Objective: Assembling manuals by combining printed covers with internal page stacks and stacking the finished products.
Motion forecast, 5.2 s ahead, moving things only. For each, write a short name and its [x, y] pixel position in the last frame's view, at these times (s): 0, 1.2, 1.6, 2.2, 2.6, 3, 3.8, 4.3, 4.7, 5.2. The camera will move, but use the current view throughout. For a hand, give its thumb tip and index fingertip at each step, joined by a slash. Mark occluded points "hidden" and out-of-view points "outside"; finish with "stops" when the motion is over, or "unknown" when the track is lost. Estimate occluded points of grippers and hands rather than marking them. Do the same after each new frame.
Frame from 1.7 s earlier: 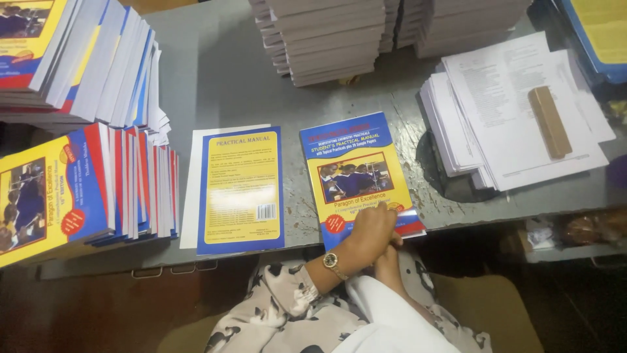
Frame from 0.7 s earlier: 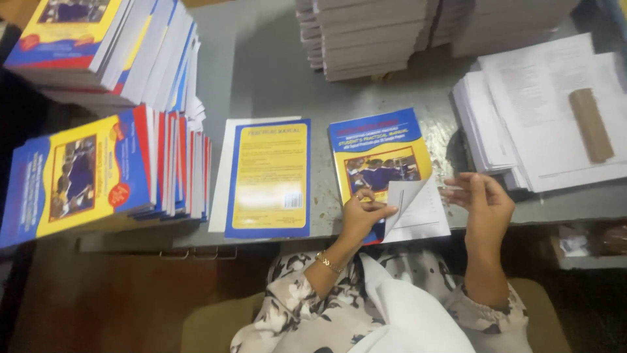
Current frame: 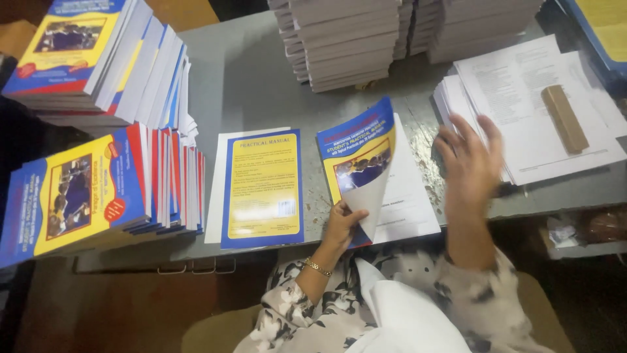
blue and yellow front cover with photo: [360, 169] [284, 209] [259, 219] [260, 192] [253, 190] stops
white block of manual pages: [402, 191] [402, 191] [402, 191] [366, 178] [356, 178] [369, 188] [360, 182] [357, 181] [352, 175] [352, 175]
yellow and blue back cover with barcode: hidden hidden hidden hidden hidden [370, 188] [358, 173] [355, 175] [354, 172] [426, 136]
left hand: [373, 211]/[362, 198] [262, 239]/[248, 242] [241, 259]/[218, 253] [240, 224]/[223, 218] [269, 225]/[279, 218] [317, 231]/[312, 199] [331, 149]/[299, 121] [332, 149]/[311, 121] [308, 129]/[326, 140] [383, 165]/[378, 144]
right hand: [473, 136]/[481, 118] [330, 150]/[327, 138] [332, 150]/[327, 138] [372, 250]/[348, 224] [380, 201]/[376, 194] [460, 163]/[453, 160] [391, 225]/[419, 203] [394, 238]/[384, 210] [379, 242]/[385, 201] [433, 207]/[434, 203]

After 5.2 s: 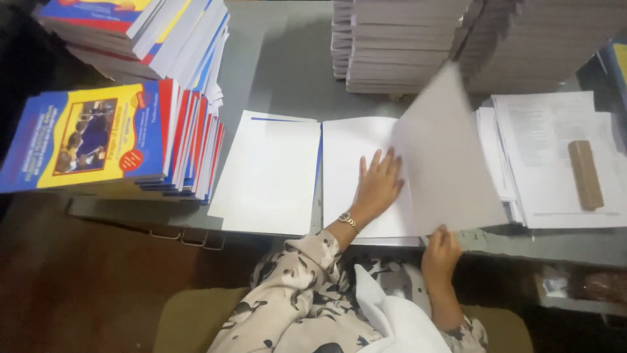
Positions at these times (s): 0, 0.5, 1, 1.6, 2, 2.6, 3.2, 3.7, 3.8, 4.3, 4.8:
white block of manual pages: [364, 179] [364, 179] [364, 179] [364, 179] [372, 179] [393, 234] [415, 182] [408, 188] stops
yellow and blue back cover with barcode: [448, 162] [480, 174] [500, 152] [272, 180] [269, 180] [270, 175] stops
left hand: [402, 180]/[401, 158] [404, 180]/[403, 163] [391, 180]/[407, 165] [232, 206]/[225, 190] [238, 208]/[227, 195] [334, 224]/[339, 210] [345, 196]/[339, 177] [349, 189]/[338, 164] [342, 188]/[335, 166] [338, 187]/[333, 165] [330, 189]/[335, 166]
right hand: [438, 231]/[440, 228] [479, 222]/[493, 222] [461, 246]/[467, 219] [357, 245]/[347, 216] [370, 220]/[362, 207] [458, 216]/[448, 220] [460, 213]/[470, 207] [448, 205]/[470, 182] [455, 202]/[483, 176] [443, 203]/[451, 198] [452, 209]/[452, 201]

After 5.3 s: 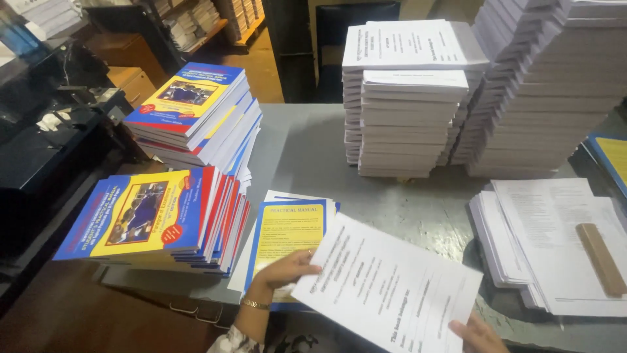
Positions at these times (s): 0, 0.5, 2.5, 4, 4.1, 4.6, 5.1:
white block of manual pages: [388, 290] [408, 57] hidden hidden hidden hidden hidden
blue and yellow front cover with photo: [135, 213] [135, 213] [135, 213] [363, 268] [389, 260] [402, 259] [400, 259]
left hand: [326, 273]/[339, 261] [289, 245]/[296, 240] [279, 268]/[286, 265] [326, 281]/[318, 256] [353, 264]/[351, 245] [384, 272]/[376, 255] [390, 336]/[391, 307]
right hand: [451, 321]/[445, 305] [421, 116]/[429, 112] [219, 239]/[193, 224] [404, 342]/[391, 325] [418, 337]/[407, 319] [407, 329]/[400, 311] [407, 322]/[402, 308]

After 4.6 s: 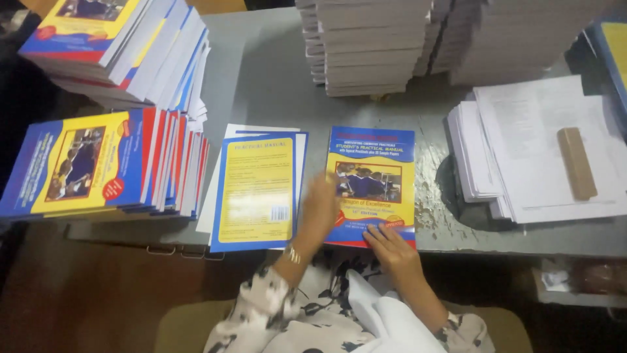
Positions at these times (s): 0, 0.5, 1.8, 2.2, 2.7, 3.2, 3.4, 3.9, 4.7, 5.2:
blue and yellow front cover with photo: [369, 186] [369, 185] [370, 180] [364, 171] [338, 150] [363, 155] [337, 146] [254, 148] [257, 190] [257, 186]
left hand: [350, 201]/[341, 186] [358, 258]/[360, 232] [355, 238]/[354, 232] [340, 226]/[335, 226] [316, 215]/[297, 206] [330, 206]/[325, 188] [293, 189]/[290, 189] [222, 184]/[211, 183] [236, 240]/[236, 240] [225, 254]/[219, 245]
right hand: [375, 251]/[366, 236] [373, 246]/[368, 234] [440, 223]/[430, 208] [438, 194]/[454, 174] [354, 131]/[356, 126] [339, 138]/[342, 127] [336, 143]/[338, 129] [337, 143]/[337, 129] [330, 194]/[324, 162] [352, 243]/[337, 218]

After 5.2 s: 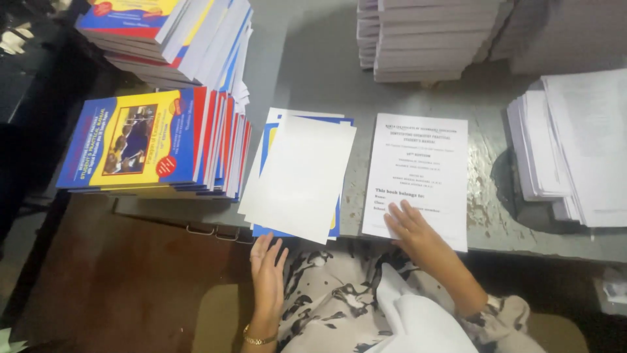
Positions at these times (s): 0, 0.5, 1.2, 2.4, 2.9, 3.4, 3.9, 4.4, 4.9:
white block of manual pages: [416, 180] [452, 181] [411, 200] [404, 189] [404, 189] [404, 189] [404, 189] [404, 189] [407, 178]
yellow and blue back cover with barcode: hidden [450, 181] [405, 190] [406, 189] [502, 174] [560, 212] [461, 213] [290, 181] [293, 179]
left hand: [273, 246]/[264, 235] [368, 229]/[388, 227] [374, 181]/[363, 164] [368, 140]/[372, 159] [427, 220]/[426, 191] [426, 220]/[424, 191] [367, 221]/[388, 202] [276, 224]/[275, 218] [299, 211]/[310, 200]
right hand: [399, 241]/[386, 214] [500, 193]/[489, 189] [431, 272]/[429, 255] [409, 269]/[424, 220] [480, 236]/[466, 251] [497, 263]/[478, 269] [453, 249]/[461, 232] [381, 249]/[349, 220] [443, 205]/[438, 201]

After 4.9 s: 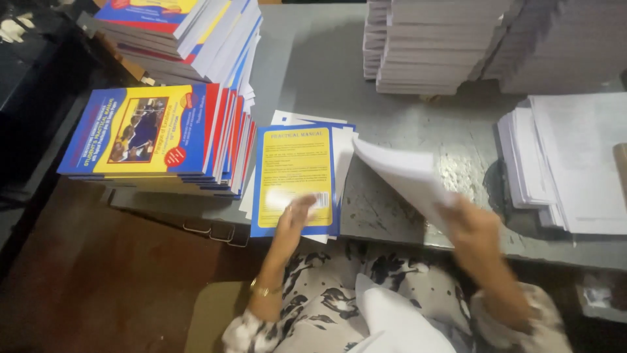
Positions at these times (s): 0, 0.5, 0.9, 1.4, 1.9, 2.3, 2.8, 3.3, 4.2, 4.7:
white block of manual pages: [407, 181] [425, 229] [432, 218] [441, 196] [438, 197] [438, 207] [414, 218] [408, 186] [456, 66] outside
left hand: [305, 206]/[314, 198] [367, 210]/[358, 201] [378, 211]/[366, 193] [372, 188]/[362, 169] [370, 190]/[364, 175] [361, 198]/[361, 181] [358, 203]/[364, 188] [349, 202]/[348, 189] [317, 159]/[325, 149] [322, 170]/[331, 169]
right hand: [444, 204]/[437, 201] [481, 214]/[484, 211] [489, 224]/[497, 212] [501, 209]/[513, 196] [492, 212]/[501, 205] [489, 222]/[487, 216] [483, 237]/[474, 219] [432, 223]/[444, 209] [459, 139]/[464, 117] outside

